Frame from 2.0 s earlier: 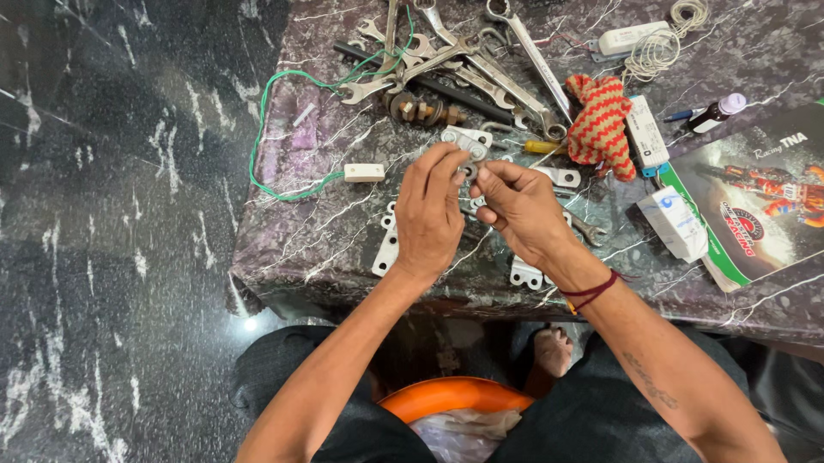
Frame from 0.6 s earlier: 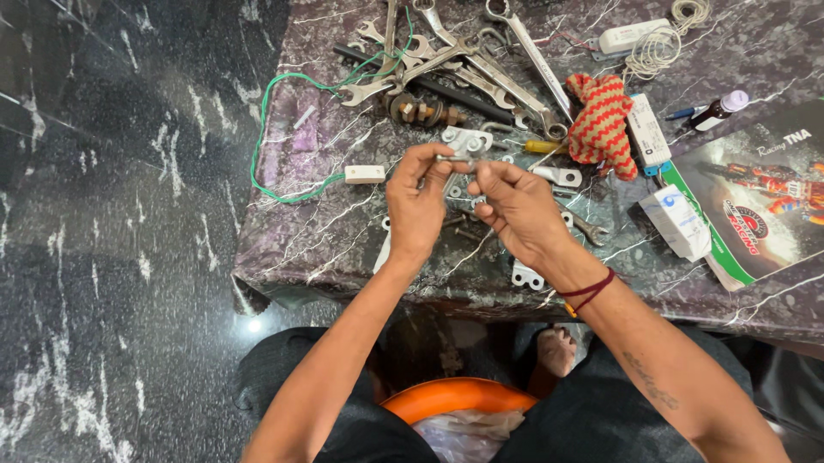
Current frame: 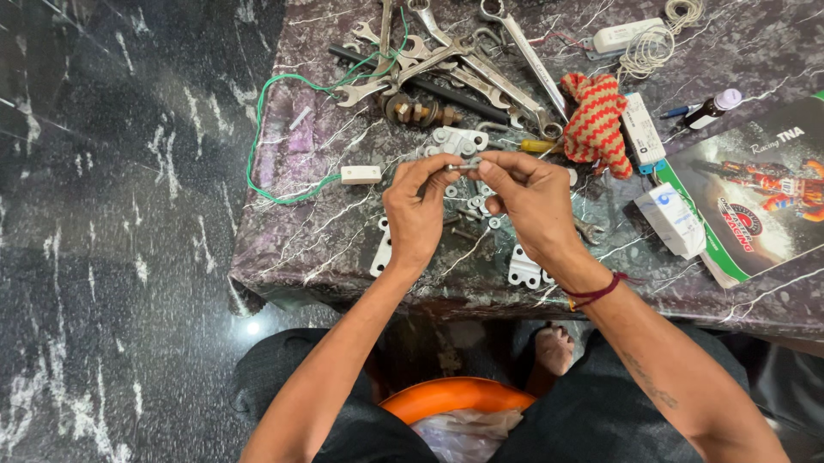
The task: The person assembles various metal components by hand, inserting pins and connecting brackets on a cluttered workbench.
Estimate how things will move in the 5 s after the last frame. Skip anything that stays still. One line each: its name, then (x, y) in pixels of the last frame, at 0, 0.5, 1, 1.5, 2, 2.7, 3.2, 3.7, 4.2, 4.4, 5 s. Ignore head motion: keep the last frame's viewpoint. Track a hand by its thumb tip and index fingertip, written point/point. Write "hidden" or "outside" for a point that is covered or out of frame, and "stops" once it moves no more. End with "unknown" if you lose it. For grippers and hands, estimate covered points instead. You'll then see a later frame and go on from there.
metal clamp bracket with bolted cap: (445, 147) (441, 148) (441, 148) (443, 147) (460, 150) (440, 145) (455, 151) (462, 151) (465, 153) (452, 169) (457, 168)
small steel bolt: (461, 166) (467, 168) (471, 164) (472, 163) (473, 165) (474, 168) (471, 167) hidden hidden hidden (475, 151)
left hand: (455, 172)/(455, 158) (452, 173)/(457, 158) (453, 173)/(462, 163) (453, 177)/(462, 154) (463, 173)/(456, 143) (442, 158)/(430, 140) (455, 168)/(446, 148) (450, 168)/(449, 152) (452, 164)/(453, 136) (435, 157)/(448, 139) (447, 167)/(450, 144)
right hand: (485, 165)/(477, 159) (482, 169)/(483, 158) (488, 164)/(485, 167) (481, 175)/(483, 163) (484, 167)/(479, 158) (493, 166)/(486, 161) (481, 167)/(475, 165) (481, 161)/(467, 175) (499, 154)/(481, 164) (503, 156)/(499, 166) (495, 158)/(488, 148)

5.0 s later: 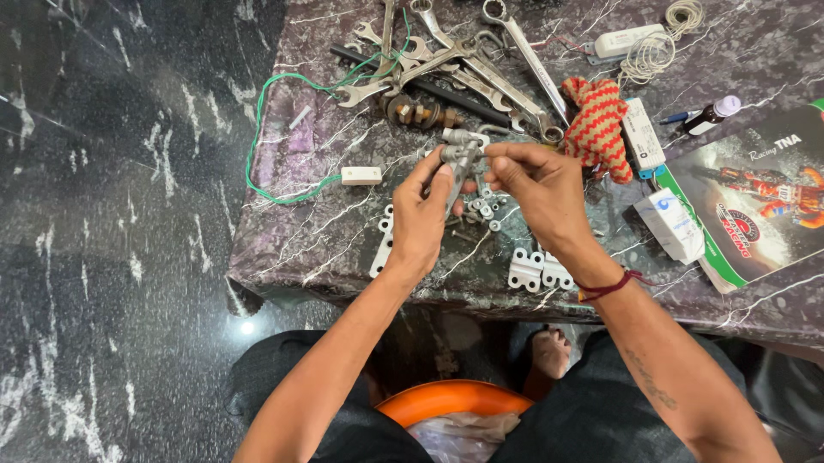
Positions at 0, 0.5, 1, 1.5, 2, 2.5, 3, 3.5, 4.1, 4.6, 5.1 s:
right hand: (497, 161)/(490, 152) (489, 167)/(491, 160) (489, 164)/(487, 155) (483, 170)/(487, 154) (485, 170)/(490, 157) (482, 172)/(483, 158) (484, 164)/(490, 180) (481, 175)/(491, 173) (481, 166)/(493, 176) (477, 179)/(496, 173) (480, 180)/(493, 169)

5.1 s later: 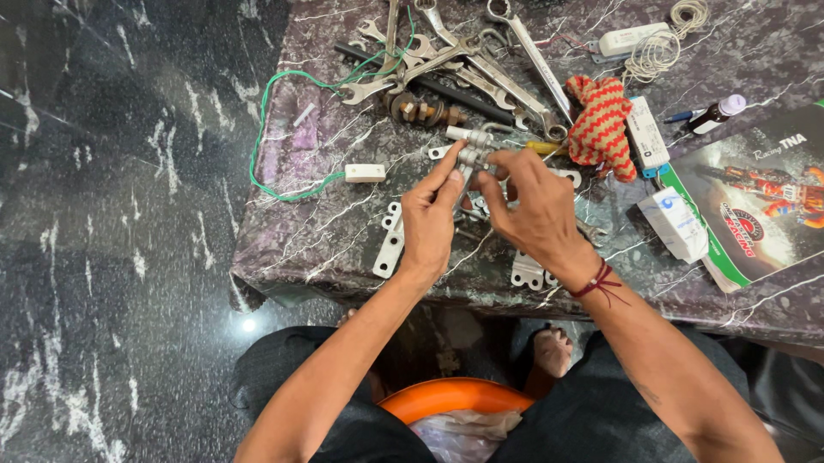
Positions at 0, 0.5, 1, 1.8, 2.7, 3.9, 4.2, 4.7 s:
right hand: (483, 177)/(495, 166) (482, 176)/(496, 183) (489, 177)/(496, 163) (503, 181)/(489, 154) (494, 185)/(484, 155) (501, 172)/(488, 192) (511, 165)/(489, 201) (502, 174)/(493, 191)

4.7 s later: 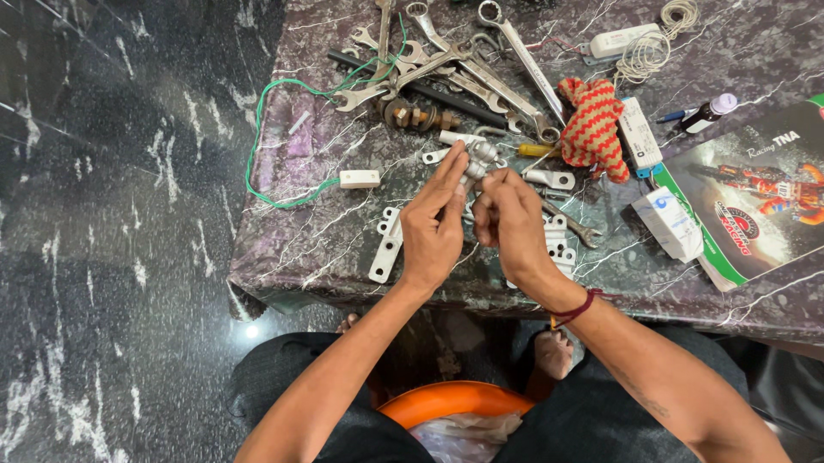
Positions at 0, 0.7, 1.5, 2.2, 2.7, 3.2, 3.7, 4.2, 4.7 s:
left hand: (463, 187)/(466, 153) (462, 188)/(465, 154) (462, 189)/(465, 154) (451, 178)/(450, 146) (456, 185)/(462, 155) (461, 192)/(454, 152) (453, 177)/(460, 156) (448, 169)/(448, 146) (459, 171)/(461, 146)
right hand: (494, 178)/(486, 195) (498, 173)/(483, 192) (490, 178)/(484, 190) (470, 186)/(488, 173) (480, 180)/(486, 168) (484, 174)/(479, 183) (488, 169)/(485, 185) (479, 179)/(473, 189) (483, 178)/(488, 194)

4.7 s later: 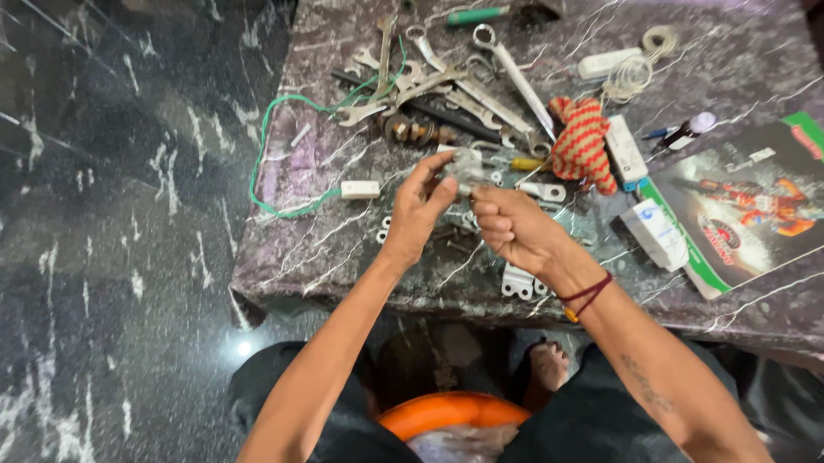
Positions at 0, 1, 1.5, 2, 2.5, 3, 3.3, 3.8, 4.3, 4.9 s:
metal clamp bracket with bolted cap: (466, 174) (457, 165) (471, 158) (440, 174) (429, 190) (398, 194) (378, 219) (382, 223) hidden hidden
long metal bracket with holes: (385, 234) (385, 234) (385, 234) (385, 234) (385, 234) (355, 234) (294, 184) (336, 186) (400, 215) (412, 198)
red and beige striped cloth: (581, 144) (581, 144) (581, 144) (581, 144) (581, 144) (581, 144) (581, 144) (581, 144) (581, 144) (576, 127)
left hand: (455, 176)/(457, 153) (414, 160)/(424, 146) (414, 166)/(417, 158) (434, 166)/(420, 133) (405, 211)/(380, 201) (370, 223)/(358, 207) (312, 159)/(291, 152) (350, 159)/(335, 147) (401, 178)/(409, 177) (397, 171)/(412, 152)
right hand: (478, 184)/(482, 198) (455, 203)/(454, 196) (492, 203)/(464, 192) (456, 200)/(445, 198) (435, 202)/(440, 195) (412, 214)/(446, 220) (386, 238)/(414, 236) (371, 247)/(411, 229) (500, 156)/(493, 160) (561, 165)/(573, 123)

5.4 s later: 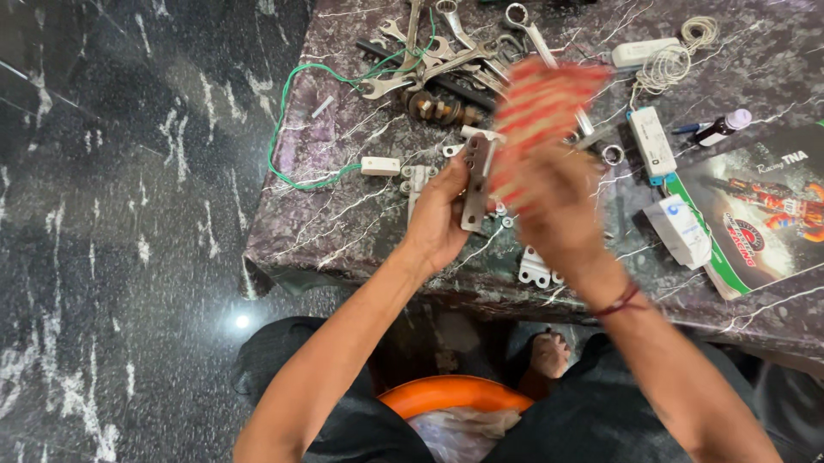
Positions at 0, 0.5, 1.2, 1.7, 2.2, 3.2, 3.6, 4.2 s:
long metal bracket with holes: (479, 181) (512, 201) (422, 151) (432, 151) (459, 223) (445, 256) stops
red and beige striped cloth: (538, 118) (554, 121) (450, 169) (643, 140) (645, 248) (575, 209) (557, 184) (510, 157)
small four-hole metal clamp plate: (567, 233) (567, 233) (567, 233) (567, 233) (567, 233) (533, 180) (496, 168) hidden
left hand: (456, 167)/(481, 152) (487, 175)/(515, 167) (395, 128)/(425, 112) (429, 132)/(427, 109) (457, 203)/(463, 183) (491, 179)/(493, 153) (474, 161)/(497, 149) (480, 166)/(505, 150)
right hand: (523, 192)/(525, 169) (591, 113)/(586, 96) (464, 218)/(463, 187) (687, 121)/(690, 91) (583, 228)/(577, 210) (553, 178)/(554, 171) (574, 149)/(579, 129) (527, 191)/(505, 161)

